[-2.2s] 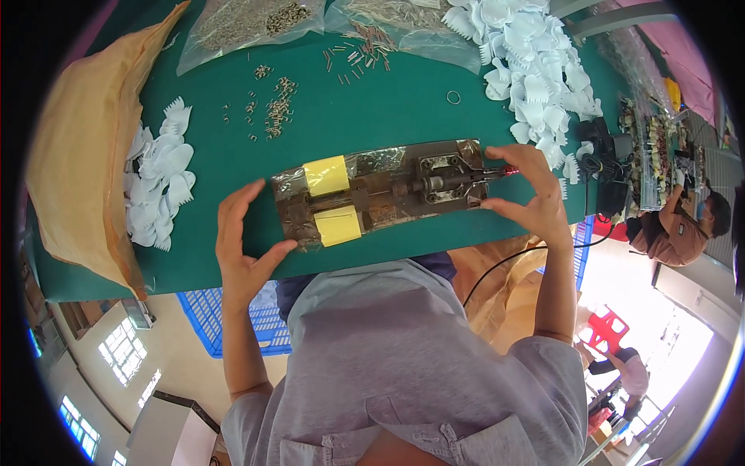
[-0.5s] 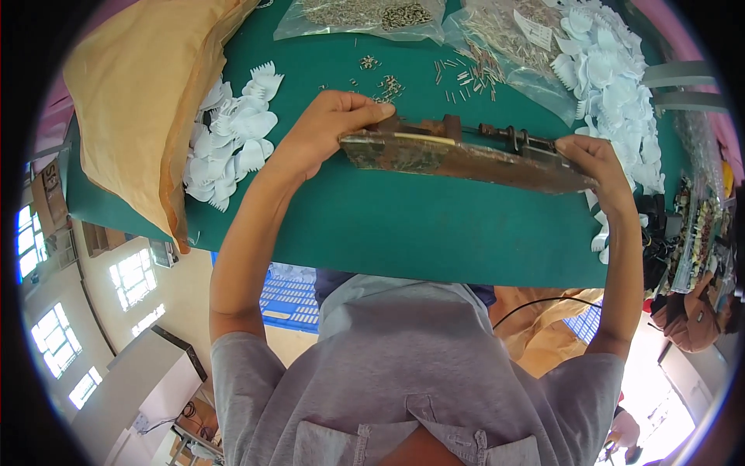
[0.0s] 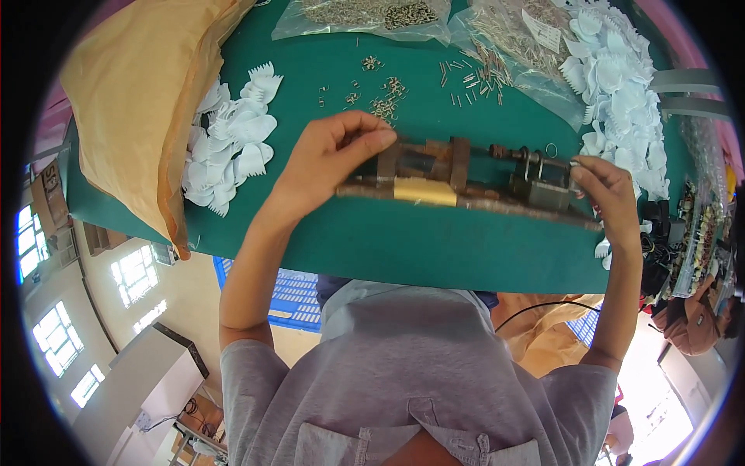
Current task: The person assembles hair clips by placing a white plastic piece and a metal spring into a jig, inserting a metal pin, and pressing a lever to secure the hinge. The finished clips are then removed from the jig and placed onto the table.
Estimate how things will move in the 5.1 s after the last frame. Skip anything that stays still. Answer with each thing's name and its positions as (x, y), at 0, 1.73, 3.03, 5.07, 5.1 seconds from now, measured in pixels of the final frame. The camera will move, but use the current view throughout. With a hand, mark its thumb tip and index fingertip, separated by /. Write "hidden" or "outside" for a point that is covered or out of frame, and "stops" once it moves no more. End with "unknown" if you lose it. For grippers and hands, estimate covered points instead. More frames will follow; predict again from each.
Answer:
metal lever jig with yellow tape: (466, 184) (451, 243) (466, 203) (462, 198) (459, 203)
left hand: (387, 136)/(390, 137) (379, 256)/(367, 238) (383, 221)/(384, 216) (386, 215)/(383, 184) (385, 224)/(381, 194)
right hand: (573, 172)/(568, 167) (557, 280)/(564, 253) (563, 233)/(573, 212) (563, 225)/(565, 197) (562, 233)/(565, 205)

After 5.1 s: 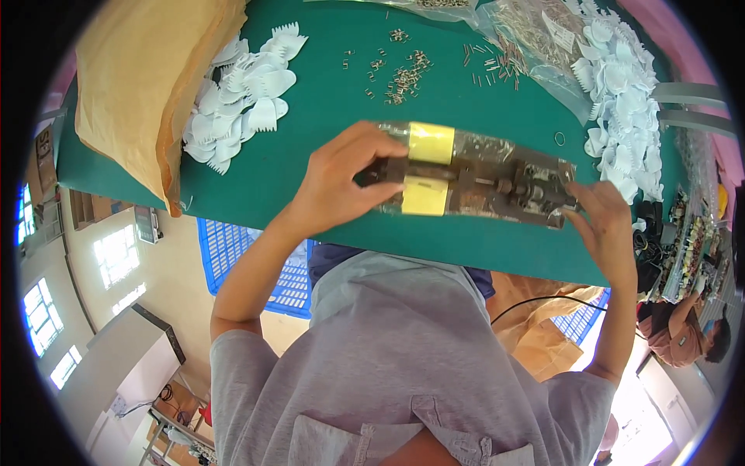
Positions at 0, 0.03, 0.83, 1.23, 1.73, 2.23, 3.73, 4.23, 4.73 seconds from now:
metal lever jig with yellow tape: (471, 177) (468, 182) (457, 201) (459, 198) (458, 205) (453, 193) stops
long thin metal pin: hidden hidden hidden hidden hidden hidden (420, 204) (423, 204) (434, 247)
left hand: (399, 183)/(401, 148) (397, 192)/(399, 159) (369, 191)/(370, 150) (379, 189)/(393, 148) (339, 156)/(329, 130) (329, 205)/(321, 196) (412, 218)/(412, 211) (415, 226)/(412, 223) (422, 250)/(420, 244)
right hand: (567, 210)/(571, 183) (566, 217)/(570, 190) (544, 254)/(559, 213) (551, 250)/(563, 216) (552, 227)/(558, 202) (469, 263)/(466, 240) (427, 219)/(430, 208) (438, 232)/(441, 218) (447, 249)/(444, 234)

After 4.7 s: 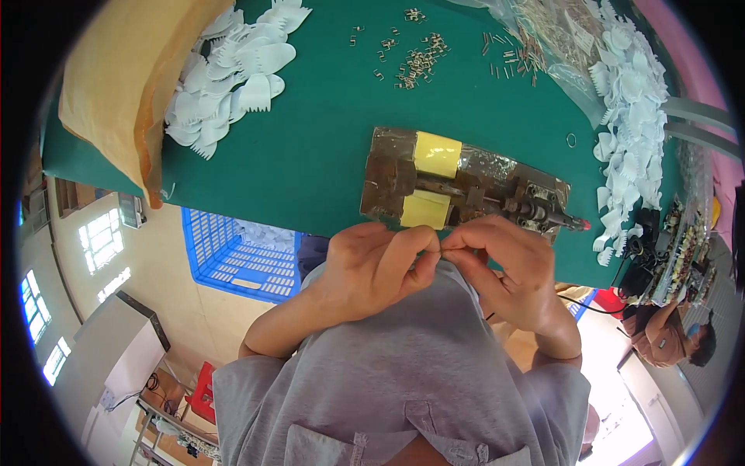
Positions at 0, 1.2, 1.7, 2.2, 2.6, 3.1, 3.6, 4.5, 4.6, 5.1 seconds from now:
long thin metal pin: (442, 249) (407, 177) (408, 175) (409, 176) (398, 174) (406, 175) (405, 172) (423, 164) (425, 163) (436, 159)
left hand: (428, 251)/(428, 245) (378, 198)/(392, 173) (383, 195)/(394, 164) (381, 193)/(393, 166) (380, 193)/(383, 164) (383, 190)/(382, 160) (383, 189)/(382, 161) (382, 186)/(385, 160) (383, 186)/(390, 163) (390, 169)/(399, 150)
right hand: (456, 252)/(455, 237) (430, 182)/(420, 162) (426, 177)/(417, 163) (431, 180)/(424, 162) (428, 182)/(413, 161) (437, 185)/(424, 161) (426, 179)/(420, 160) (429, 169)/(413, 150) (442, 166)/(426, 146) (455, 166)/(445, 144)

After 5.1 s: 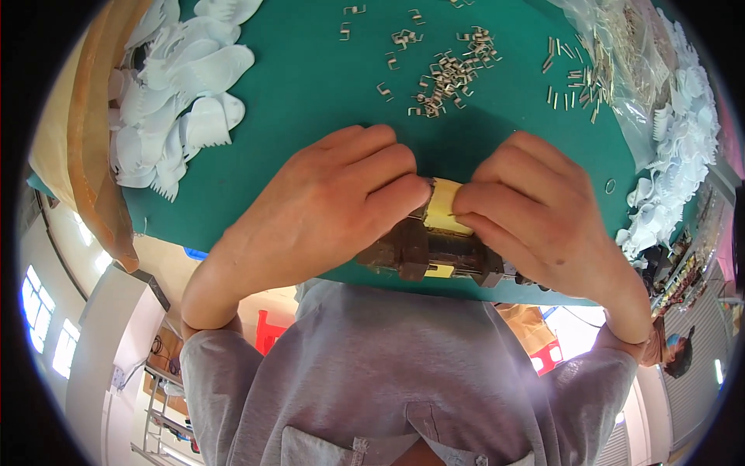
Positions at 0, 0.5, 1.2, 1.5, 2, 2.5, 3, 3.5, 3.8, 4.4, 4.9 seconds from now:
long thin metal pin: (452, 216) hidden hidden hidden hidden hidden hidden hidden hidden hidden (535, 155)
short metal hinge pin: hidden hidden hidden (383, 209) (382, 208) (380, 207) (382, 183) (380, 180) (379, 178) (380, 176) (396, 145)
left hand: (392, 211)/(406, 197) (360, 189)/(372, 172) (352, 189)/(355, 173) (361, 199)/(371, 181) (367, 227)/(385, 209) (359, 206)/(367, 186) (366, 186)/(363, 159) unknown
right hand: (474, 223)/(468, 203) (430, 235)/(414, 210) (446, 234)/(435, 208) (450, 214)/(436, 186) (476, 234)/(472, 218) (487, 244)/(488, 224) (494, 262)/(473, 233) (486, 252)/(465, 223) (483, 259)/(473, 243) (515, 236)/(501, 212) (551, 158)/(552, 147)

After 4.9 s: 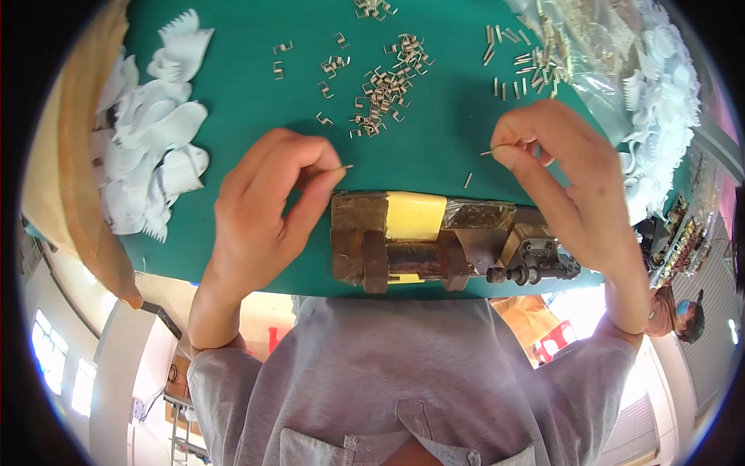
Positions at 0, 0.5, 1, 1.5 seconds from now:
metal lever jig with yellow tape: (454, 241) (454, 241) (444, 225) (448, 225)
left hand: (331, 171)/(327, 160) (310, 201)/(290, 175) (342, 250)/(323, 178) (354, 250)/(339, 195)
right hand: (506, 152)/(505, 141) (551, 200)/(554, 200) (595, 293)/(543, 256) (469, 224)/(461, 205)

